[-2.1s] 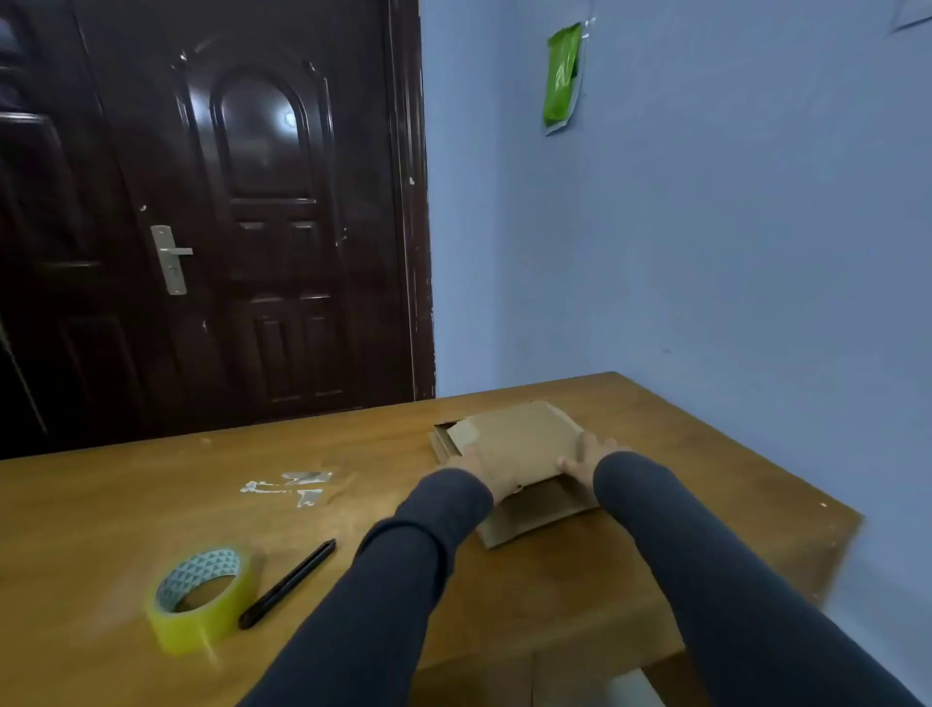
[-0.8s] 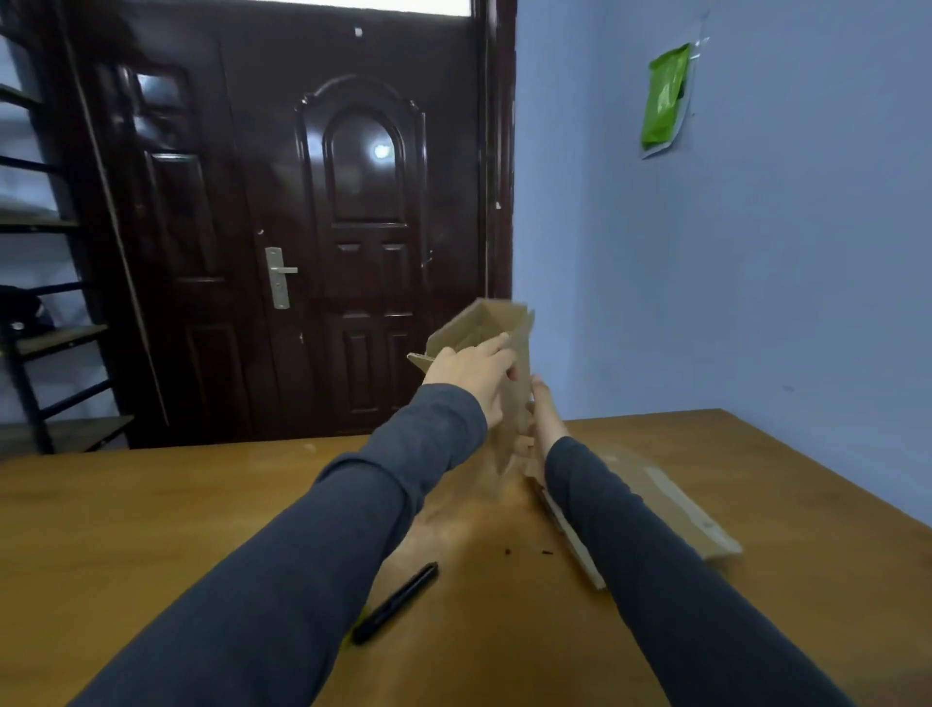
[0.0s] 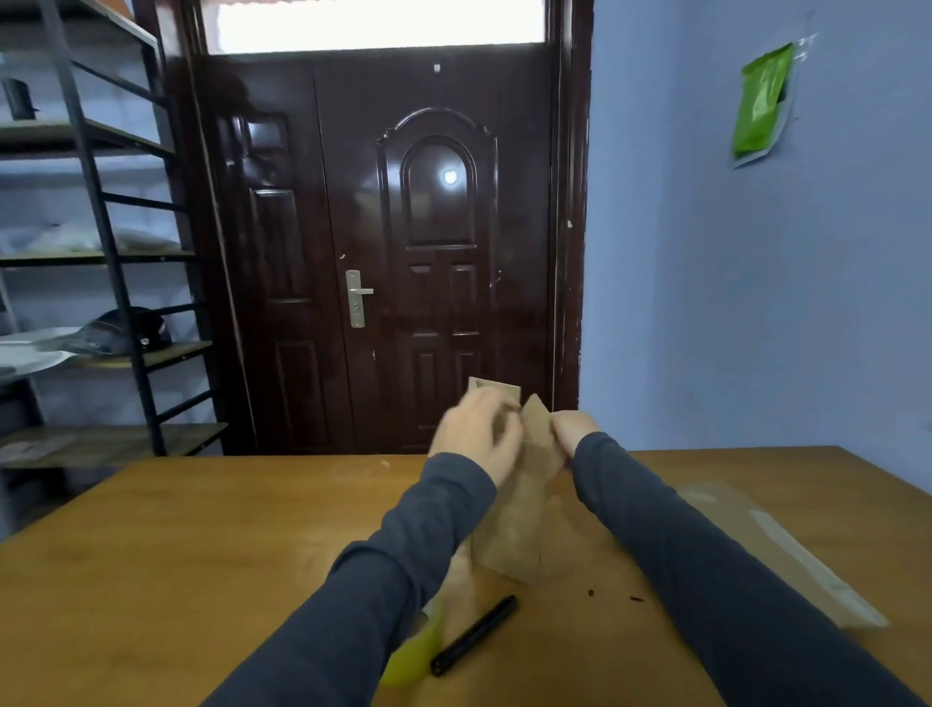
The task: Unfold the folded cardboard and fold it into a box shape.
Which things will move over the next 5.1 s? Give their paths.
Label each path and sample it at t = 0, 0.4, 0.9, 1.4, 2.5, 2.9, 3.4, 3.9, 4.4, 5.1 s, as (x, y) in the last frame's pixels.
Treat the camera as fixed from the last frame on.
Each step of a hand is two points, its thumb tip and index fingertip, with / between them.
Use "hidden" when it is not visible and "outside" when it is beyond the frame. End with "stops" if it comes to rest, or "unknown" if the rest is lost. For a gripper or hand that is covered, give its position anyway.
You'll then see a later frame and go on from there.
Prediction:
small brown cardboard box: (514, 488) (500, 505) (498, 506) (493, 482) (496, 473) (496, 480) stops
left hand: (510, 415)/(517, 409) (441, 398)/(412, 407) (459, 422)/(437, 431) (436, 413)/(434, 413) (460, 437)/(424, 396) (459, 435)/(450, 422) (466, 447)/(444, 417) (455, 443)/(437, 417) stops
right hand: (553, 425)/(545, 437) (550, 415)/(518, 414) (573, 417)/(552, 425) (585, 426)/(562, 426) (538, 439)/(557, 397) (541, 431)/(535, 422) (549, 422)/(529, 421) (545, 432)/(531, 430) (548, 428)/(536, 422) (543, 431)/(529, 427)

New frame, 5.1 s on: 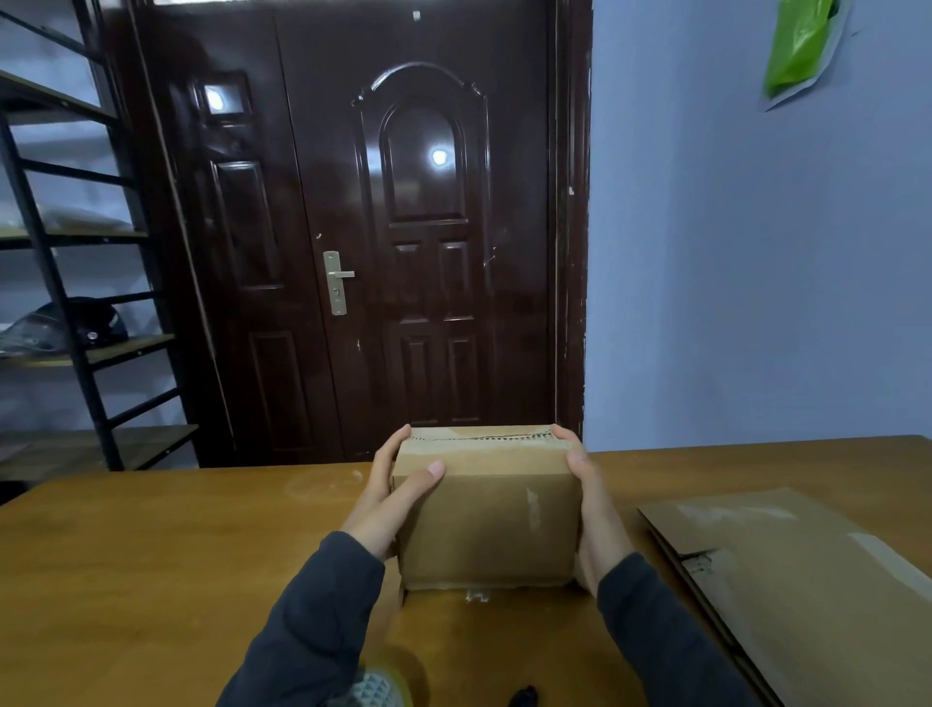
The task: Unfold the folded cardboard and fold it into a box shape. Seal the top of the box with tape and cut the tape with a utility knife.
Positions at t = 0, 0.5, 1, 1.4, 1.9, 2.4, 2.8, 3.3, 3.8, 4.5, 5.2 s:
small brown cardboard box: (488, 513) (471, 550) (468, 562) (456, 571) (461, 550) (449, 565) (458, 559) (451, 566) stops
roll of yellow tape: (379, 685) (379, 685) (379, 685) (379, 685) (406, 638) (502, 409) (496, 420) (511, 412) (493, 420) (483, 446) (497, 426)
left hand: (441, 460)/(416, 422) (423, 484)/(407, 460) (420, 503)/(411, 471) (426, 506)/(417, 479) (418, 513)/(414, 483) (417, 500)/(410, 468) (424, 486)/(412, 441) (464, 451)/(463, 419) (437, 443)/(440, 452) (421, 453)/(425, 461) (371, 451)/(380, 458)
right hand: (563, 433)/(541, 427) (553, 478)/(532, 459) (550, 496)/(530, 464) (509, 577)/(524, 527) outside/(398, 607) (531, 381)/(507, 401) (540, 387)/(497, 415) (558, 390)/(495, 426) (550, 388)/(483, 420) (486, 435)/(467, 438) (501, 430)/(483, 429)

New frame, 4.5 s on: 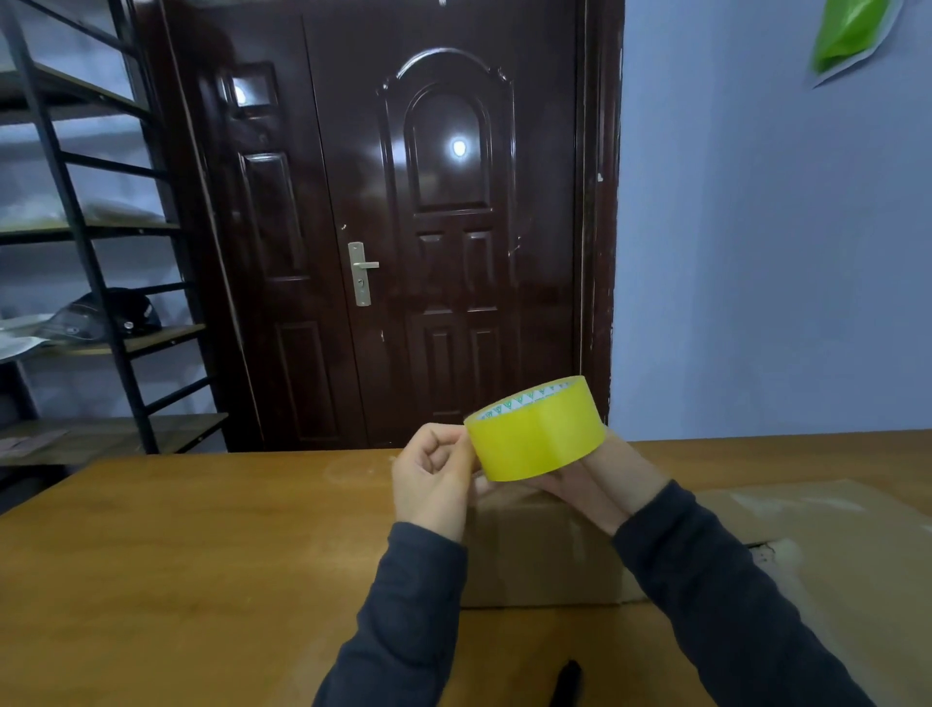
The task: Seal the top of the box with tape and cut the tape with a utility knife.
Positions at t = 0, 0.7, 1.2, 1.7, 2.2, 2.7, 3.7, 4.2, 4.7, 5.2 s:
small brown cardboard box: (536, 550) (536, 550) (536, 550) (536, 550) (536, 550) (478, 550) (518, 539) (522, 542) (526, 539) (541, 538)
roll of yellow tape: (534, 429) (548, 409) (511, 424) (475, 428) (471, 429) (466, 427) (558, 427) (619, 425) (664, 455) (643, 519)
left hand: (475, 434)/(481, 441) (425, 431)/(434, 438) (417, 464)/(425, 477) (412, 496)/(409, 503) (411, 496)/(415, 483) (500, 530)/(457, 463) (492, 518)/(429, 452) stops
right hand: (539, 418)/(522, 419) (556, 412)/(536, 411) (537, 417)/(532, 433) (498, 415)/(514, 454) (496, 412)/(511, 449) (464, 439)/(506, 440) (586, 417)/(608, 426) (635, 394)/(593, 358) (683, 431)/(620, 409) (658, 492)/(608, 453)

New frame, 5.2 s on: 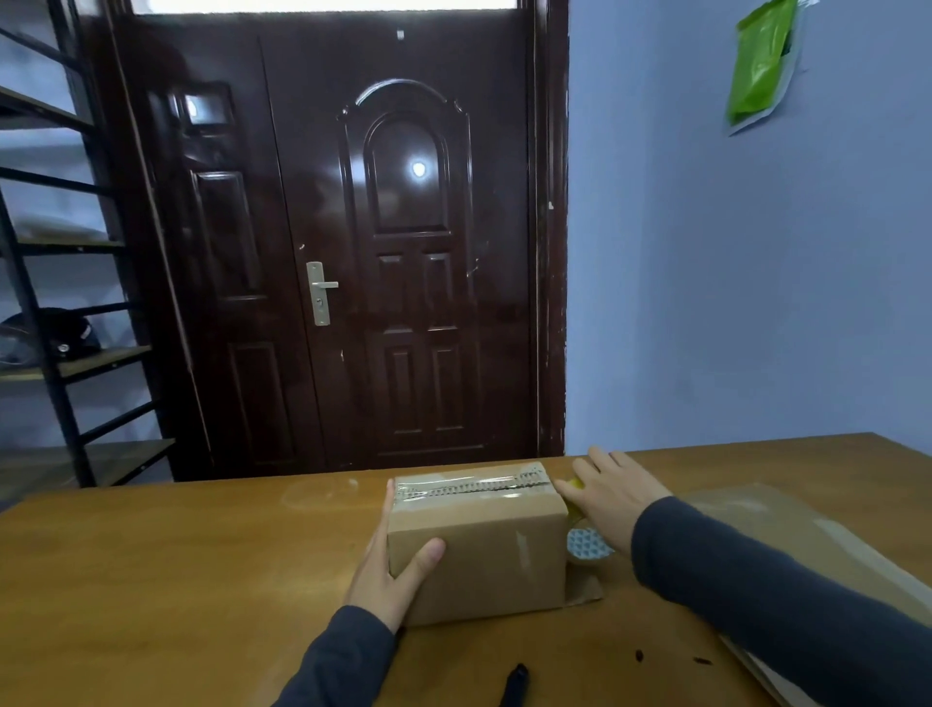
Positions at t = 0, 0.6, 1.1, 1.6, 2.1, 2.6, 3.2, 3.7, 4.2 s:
small brown cardboard box: (481, 548) (498, 550) (497, 554) (494, 554) (494, 551) (507, 554) (443, 534) (449, 533) (479, 548)
roll of yellow tape: (585, 528) (585, 537) (581, 545) (635, 528) stops
black utility knife: (515, 685) (515, 685) (515, 685) (466, 698) outside (648, 502) (655, 518) (649, 520) (585, 528)
left hand: (446, 540)/(391, 477) (537, 463)/(501, 447) (546, 467)/(506, 454) (546, 469)/(506, 459) (544, 469)/(506, 460) (561, 447)/(519, 462) (531, 480)/(508, 461) (547, 485)/(514, 445) (522, 467)/(529, 442)
right hand: (597, 503)/(554, 468) (584, 515)/(554, 472) (578, 516)/(557, 464) outside outside/(650, 689) (642, 534)/(638, 499) (651, 544)/(647, 510) (634, 541)/(640, 508) (587, 524)/(588, 515)

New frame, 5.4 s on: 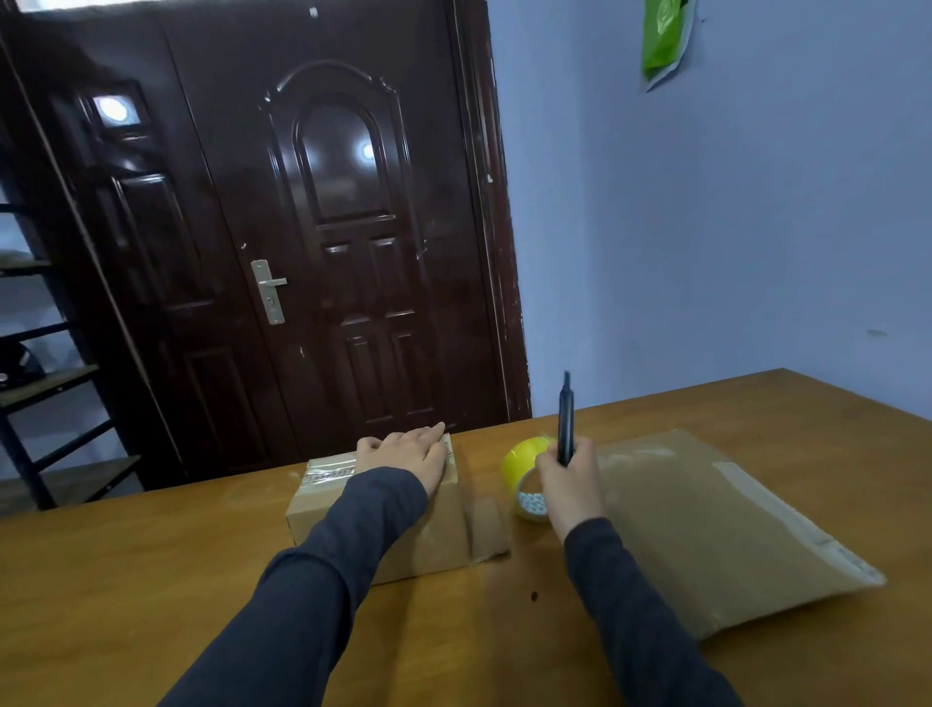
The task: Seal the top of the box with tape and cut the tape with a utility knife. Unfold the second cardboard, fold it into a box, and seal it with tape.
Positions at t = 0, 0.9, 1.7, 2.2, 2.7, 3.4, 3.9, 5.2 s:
small brown cardboard box: (400, 522) (323, 522) (307, 529) (327, 582) (320, 585) (277, 498) (286, 463) (342, 525)
larger brown cardboard box: (714, 528) (714, 528) (714, 528) (714, 528) (714, 528) (714, 528) (714, 528) (685, 513)
black utility knife: (565, 427) (477, 481) (487, 467) (515, 551) (529, 585) stops
left hand: (433, 438)/(443, 419) (254, 524)/(291, 533) (306, 536)/(295, 508) (323, 597)/(303, 548) (346, 613)/(301, 550) (301, 517)/(264, 514) (309, 490)/(265, 473) (675, 515)/(630, 507)
right hand: (545, 452)/(547, 446) (459, 505)/(441, 473) (457, 498)/(452, 484) (507, 552)/(528, 555) (504, 493)/(507, 527) (376, 512)/(400, 468) (373, 480)/(396, 462) (758, 523)/(803, 512)

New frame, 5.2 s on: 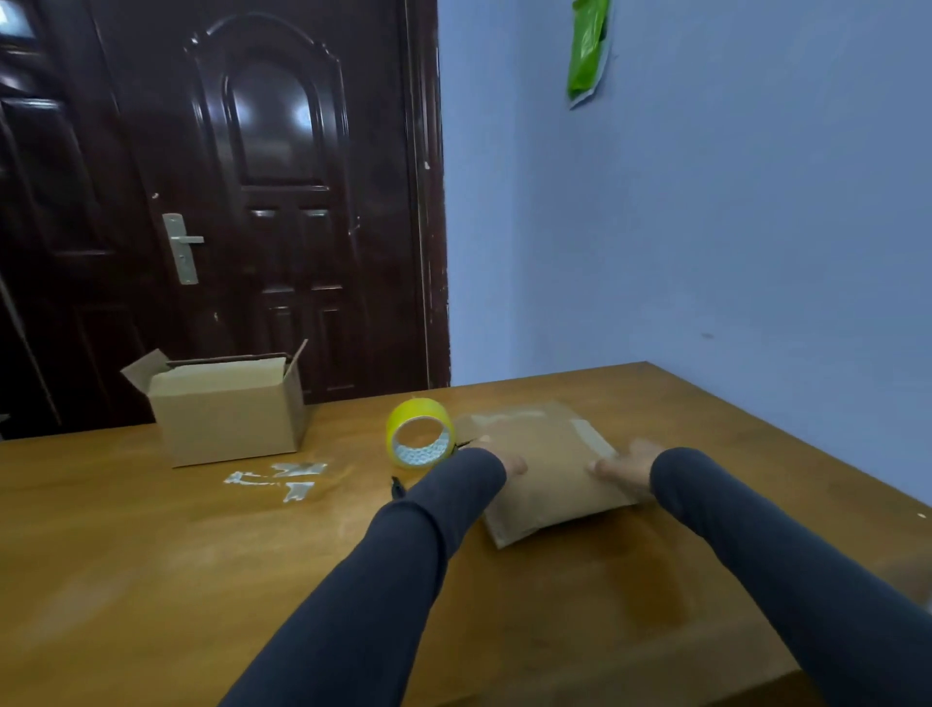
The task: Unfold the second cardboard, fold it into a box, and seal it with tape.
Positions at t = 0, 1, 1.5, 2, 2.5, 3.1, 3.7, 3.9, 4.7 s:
larger brown cardboard box: (550, 469) (431, 308) (312, 400) (305, 447) (310, 454) (308, 459) (316, 462) (325, 462) (327, 465)
left hand: (524, 455)/(496, 452) (349, 265)/(355, 235) (213, 245)/(230, 251) (155, 346)/(145, 368) (163, 361)/(143, 389) (183, 387)/(183, 415) (201, 391)/(209, 394) stops
right hand: (587, 465)/(623, 460) (480, 335)/(512, 313) unknown

